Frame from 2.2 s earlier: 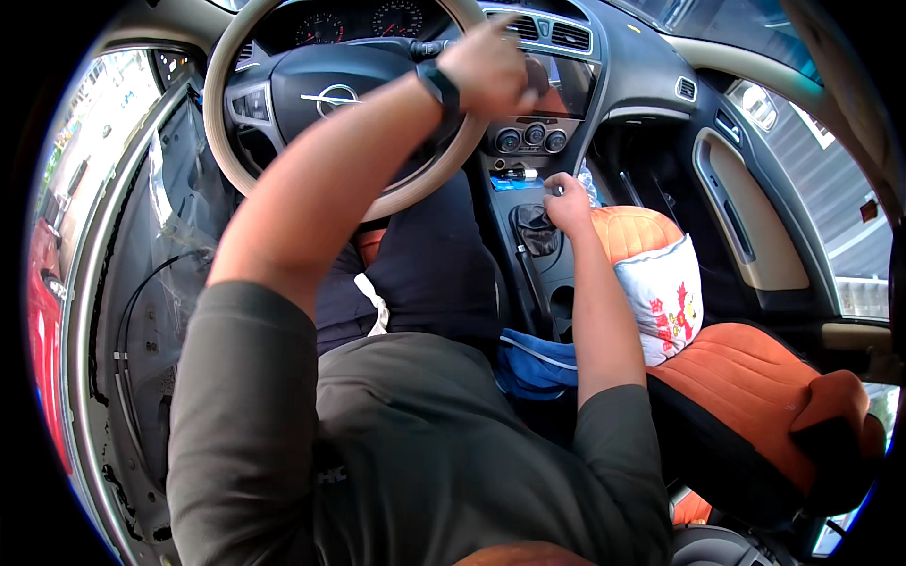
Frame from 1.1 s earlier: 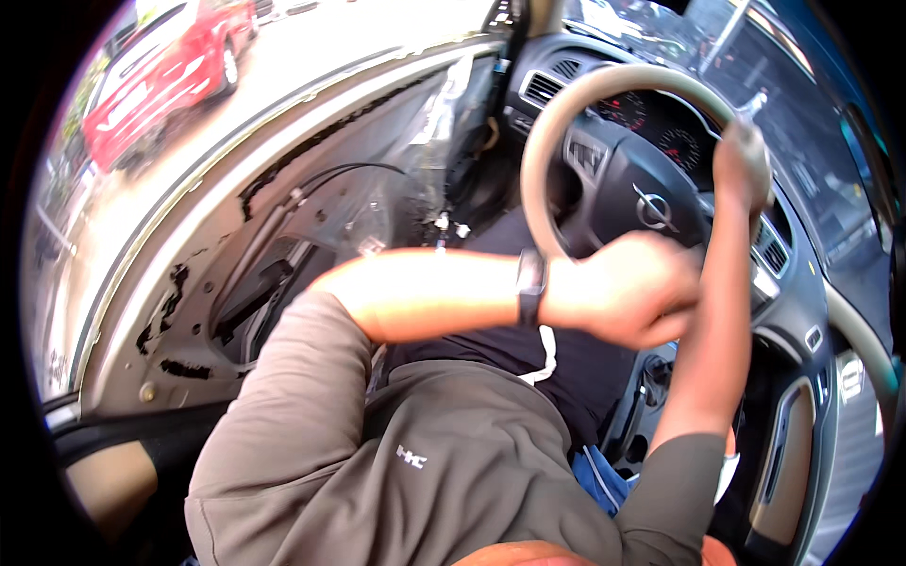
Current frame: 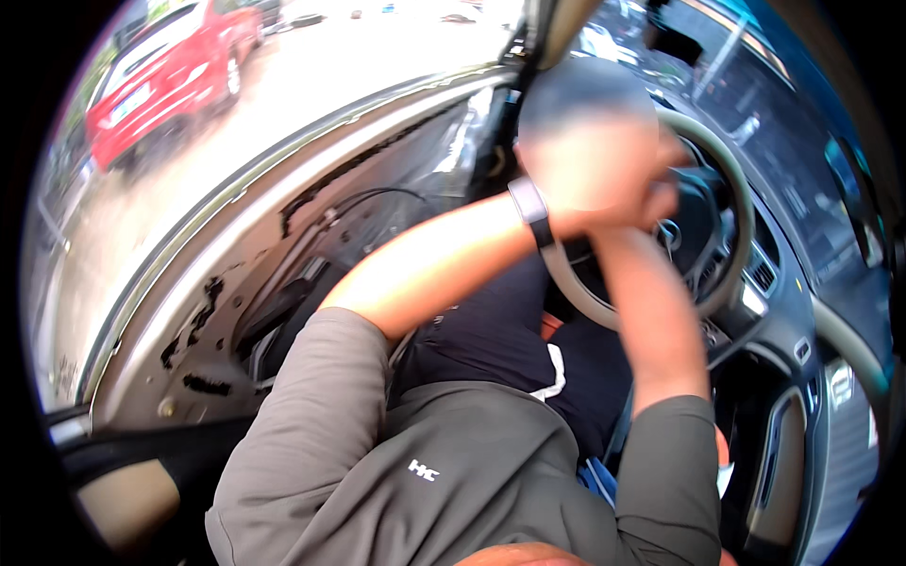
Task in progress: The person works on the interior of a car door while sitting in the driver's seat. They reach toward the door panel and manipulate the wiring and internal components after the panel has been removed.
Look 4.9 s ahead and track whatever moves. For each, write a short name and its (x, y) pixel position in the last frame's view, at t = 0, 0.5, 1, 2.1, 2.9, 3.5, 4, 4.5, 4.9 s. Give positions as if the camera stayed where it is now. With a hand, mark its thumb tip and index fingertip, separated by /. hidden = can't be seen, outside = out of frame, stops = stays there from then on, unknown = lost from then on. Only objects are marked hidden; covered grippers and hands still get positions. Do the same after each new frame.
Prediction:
steering wheel with beige cover: (648, 219) (638, 214) (634, 213) (632, 208) (631, 211) (621, 200) (631, 210) stops
left hand: (647, 184)/(653, 161) (560, 155)/(542, 137) (597, 123)/(558, 93) (707, 291)/(727, 270) (719, 156)/(708, 124) (655, 330)/(651, 318) (555, 303)/(587, 283) (574, 312)/(590, 287) (579, 321)/(608, 287)
right hand: (521, 143)/(534, 135) (524, 319)/(545, 325) (607, 337)/(621, 351) (663, 391)/(670, 410) (645, 387)/(639, 401) (642, 394)/(638, 406) (639, 392)/(640, 392) stops

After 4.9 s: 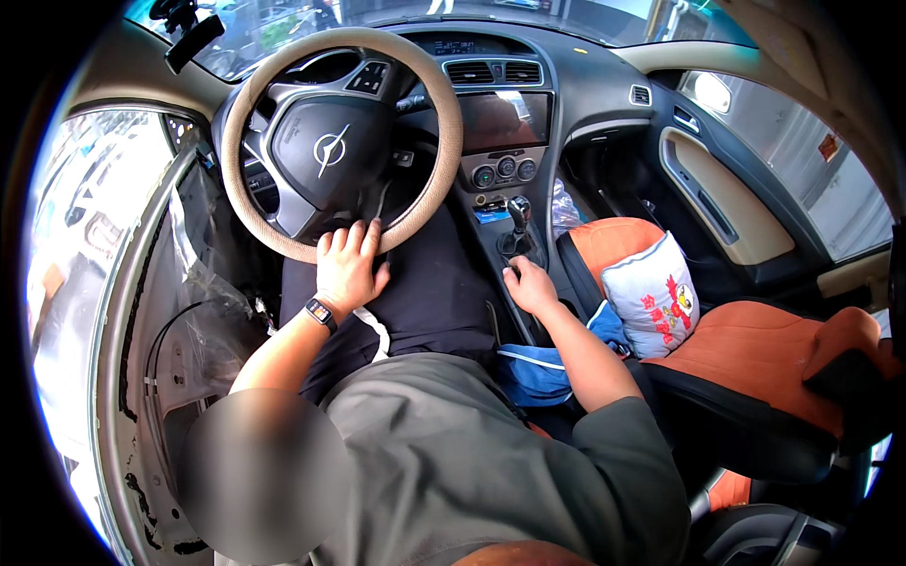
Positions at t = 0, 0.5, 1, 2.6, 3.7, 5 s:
gear shift lever: (518, 214) (518, 214) (511, 207) (531, 245) (513, 221) (504, 210)
left hand: (382, 266)/(376, 219) (444, 259)/(473, 208) (479, 172)/(487, 146) (459, 144)/(492, 141) (300, 40)/(281, 51) (264, 77)/(246, 81)
right hand: (507, 270)/(513, 263) (503, 273)/(508, 260) (485, 218)/(488, 211) (526, 255)/(527, 247) (508, 235)/(516, 210) (494, 222)/(513, 191)

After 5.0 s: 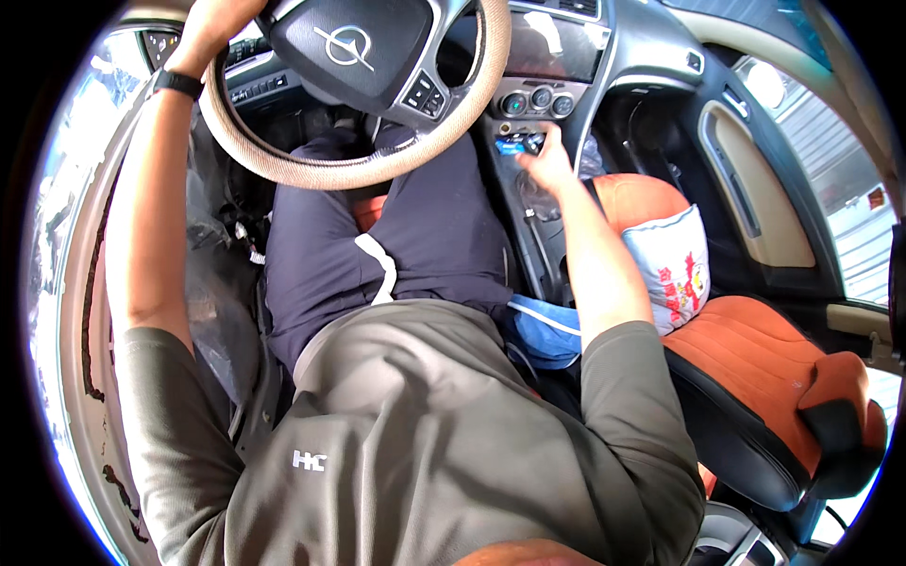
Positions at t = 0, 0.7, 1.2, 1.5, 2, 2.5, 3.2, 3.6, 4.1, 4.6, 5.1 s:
steering wheel with beige cover: (351, 50) (351, 49) (348, 51) (351, 51) (348, 51) (371, 47) (354, 50) (345, 51) (350, 52) (342, 51) (355, 47)
black handbrake lever: (541, 249) (543, 255) (546, 254) (548, 255) (558, 248) (528, 267) (545, 254) (558, 247) (557, 249) (544, 246) (540, 250)
left hand: outside (341, 157)/(363, 164) (326, 165)/(345, 167) (312, 165)/(333, 163) (303, 163)/(321, 163) (334, 158)/(350, 171) (304, 161)/(321, 159) (207, 72)/(204, 74) (531, 126)/(522, 106) unknown
right hand: (518, 156)/(544, 126) (515, 226)/(532, 216) (515, 225)/(533, 214) (515, 227)/(532, 215) (514, 227)/(529, 213) (529, 226)/(540, 208) (518, 228)/(534, 210) (514, 228)/(531, 214) (511, 230)/(526, 212) (512, 229)/(527, 208) (517, 230)/(535, 205)

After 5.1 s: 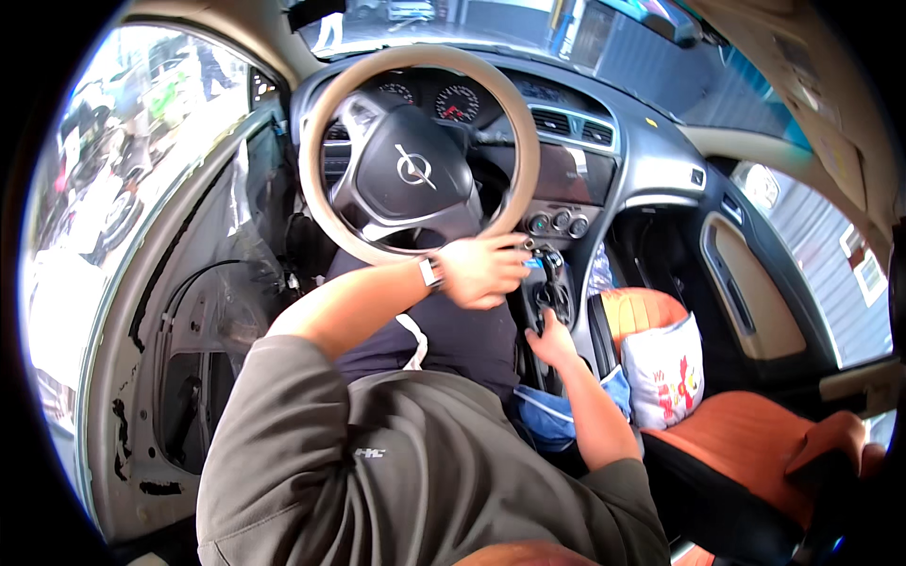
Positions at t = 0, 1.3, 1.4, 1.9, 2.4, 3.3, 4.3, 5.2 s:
left hand: (497, 297)/(513, 281) (523, 91)/(502, 90) (524, 91)/(504, 89) (519, 83)/(497, 78) (515, 81)/(493, 75) (339, 98)/(319, 104) (535, 80)/(535, 112) (316, 177)/(296, 184)
right hand: (529, 332)/(546, 311) (526, 333)/(540, 316) (525, 332)/(540, 316) (526, 332)/(541, 313) (525, 332)/(540, 316) (527, 332)/(542, 313) (527, 334)/(541, 313) (539, 285)/(547, 273)

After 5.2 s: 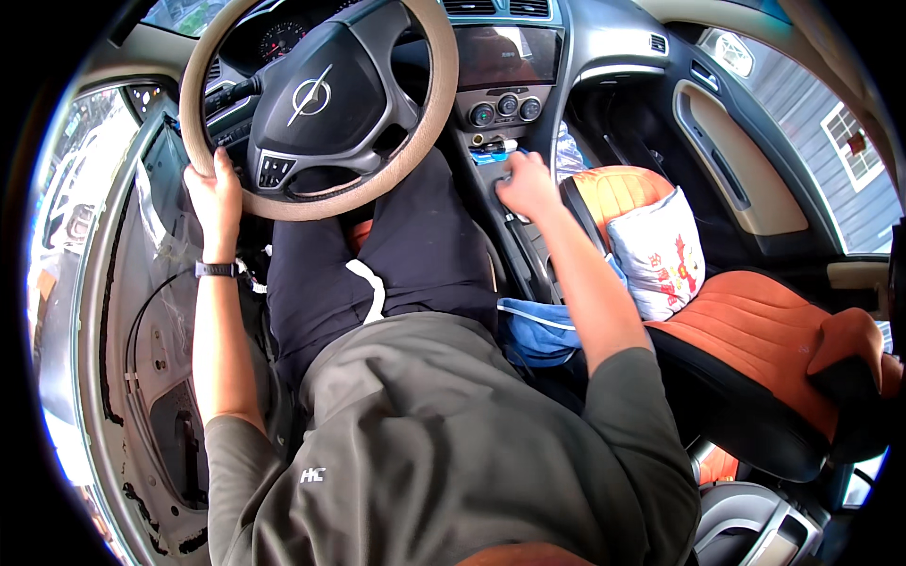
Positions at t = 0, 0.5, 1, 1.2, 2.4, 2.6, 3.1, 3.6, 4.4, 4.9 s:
gear shift lever: (522, 177) (542, 166) (521, 167) (542, 169) stops
black handbrake lever: (525, 255) (555, 264) (562, 214) stops
black window switch panel: hidden hidden hidden hidden hidden hidden (228, 224) (231, 217) (246, 208) (251, 205)
left hand: (224, 147)/(210, 163) (211, 120)/(198, 131) (217, 118)/(213, 129) (222, 126)/(220, 135) (241, 240)/(239, 225) (235, 253)/(223, 255) (238, 202)/(237, 215) (240, 195)/(242, 208) (242, 183)/(234, 206) (248, 185)/(241, 204)
right hand: (505, 183)/(513, 168) (531, 249)/(537, 251) (493, 165)/(497, 154) (434, 132)/(440, 117) (408, 139)/(408, 109) (411, 177)/(406, 159) (261, 256)/(248, 238) (227, 230)/(232, 213) (229, 227)/(236, 206) (233, 227)/(240, 215)

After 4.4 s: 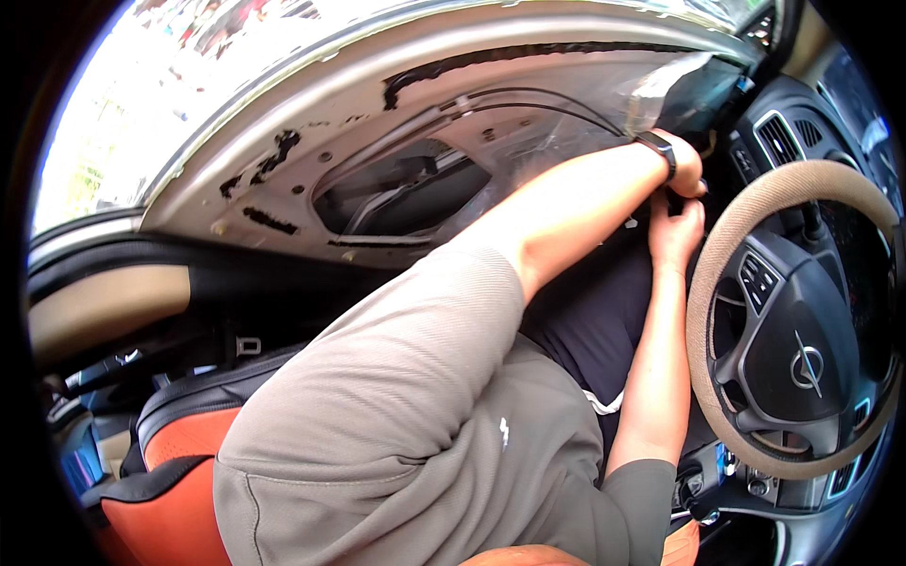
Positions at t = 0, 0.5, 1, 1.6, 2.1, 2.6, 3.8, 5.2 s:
black window switch panel: (675, 201) (679, 208) (680, 212) (686, 197) (682, 210) (683, 217) (685, 208) (673, 176)
left hand: (702, 193)/(674, 180) (701, 202)/(676, 189) (706, 209)/(681, 195) (672, 162)/(647, 156) (658, 187)/(659, 177) (651, 194)/(664, 181) (647, 205)/(667, 178) (638, 175)/(631, 146)
right hand: (655, 186)/(676, 187) (656, 191)/(667, 193) (663, 196)/(676, 191) (673, 212)/(683, 210) (681, 233)/(705, 219) (702, 237)/(698, 223) (722, 230)/(704, 201) (650, 188)/(668, 183)

